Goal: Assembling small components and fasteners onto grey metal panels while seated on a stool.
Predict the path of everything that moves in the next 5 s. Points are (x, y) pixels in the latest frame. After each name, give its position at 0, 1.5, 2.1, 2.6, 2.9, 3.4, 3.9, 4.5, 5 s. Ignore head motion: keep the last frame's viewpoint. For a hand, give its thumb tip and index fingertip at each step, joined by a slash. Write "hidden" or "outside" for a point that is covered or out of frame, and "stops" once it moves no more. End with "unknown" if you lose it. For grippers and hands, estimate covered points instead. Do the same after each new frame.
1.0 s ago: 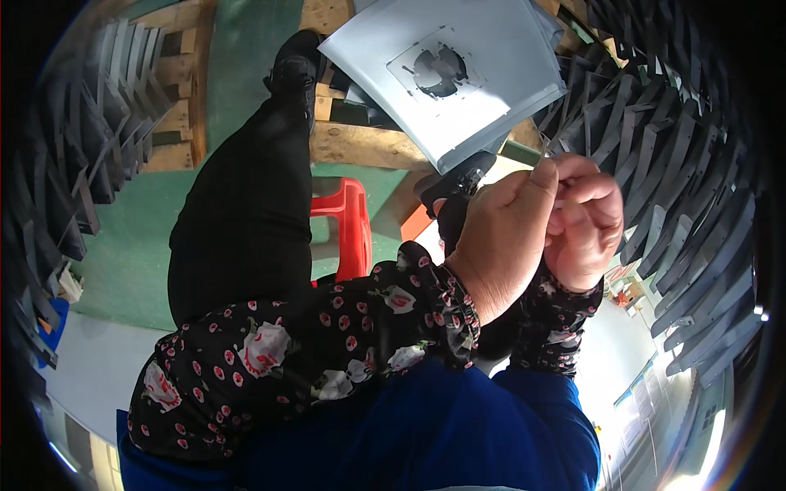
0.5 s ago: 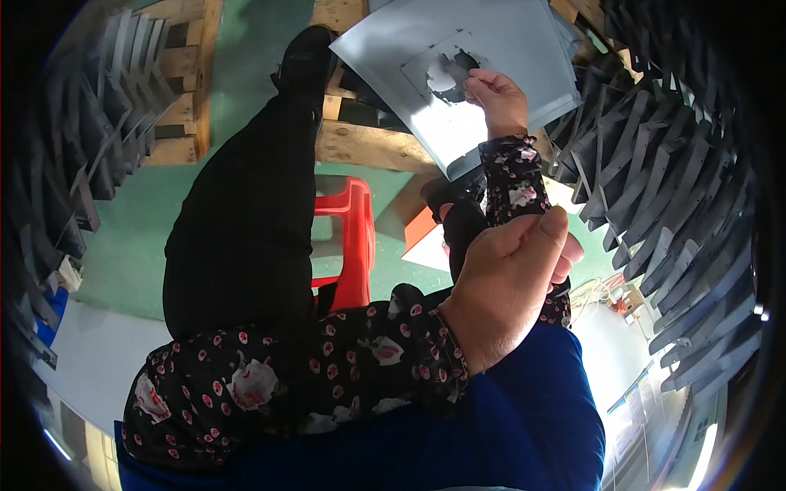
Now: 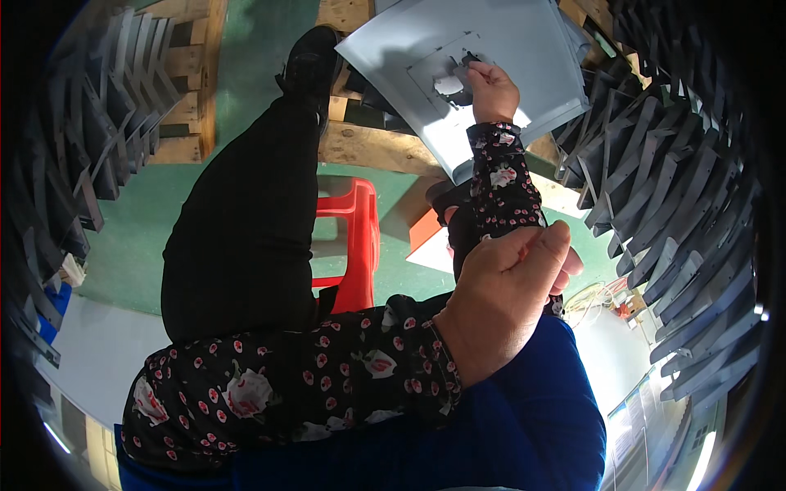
left hand: (564, 228)/(572, 271) (558, 198)/(577, 244) (557, 189)/(577, 230) (572, 193)/(582, 231) (571, 207)/(575, 253) (568, 216)/(574, 255) (564, 216)/(570, 258) (566, 218)/(572, 259) (568, 225)/(570, 260)
right hand: (470, 70)/(471, 66) (550, 275)/(577, 231) (538, 243)/(556, 230) (551, 268)/(569, 255) (586, 146)/(585, 138) (475, 55)/(477, 54) (469, 54)/(470, 53) (470, 50)/(472, 51) (465, 48)/(471, 47)

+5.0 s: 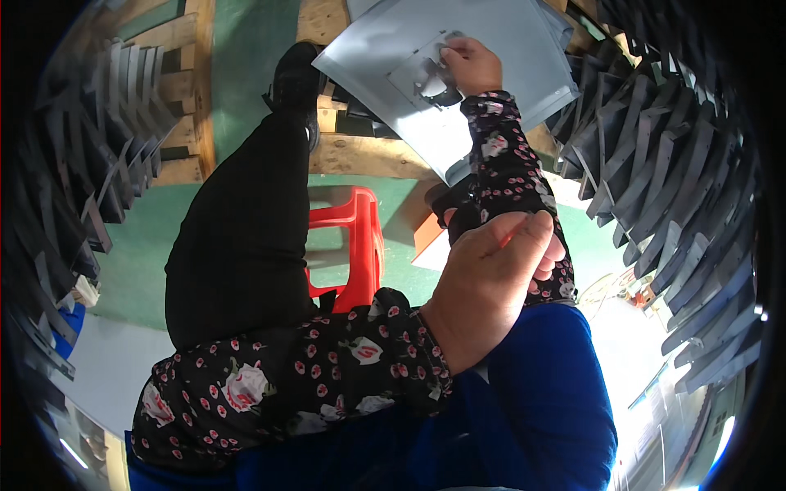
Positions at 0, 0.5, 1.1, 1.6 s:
grey metal panel with round cutout: (442, 76) (442, 76) (475, 78) (475, 88)
left hand: (547, 217)/(557, 255) (557, 248)/(562, 282) (588, 259)/(575, 286) (509, 281)/(519, 286)
right hand: (448, 48)/(455, 46) (489, 142)/(485, 153) (472, 144)/(477, 141) (499, 146)/(493, 130)

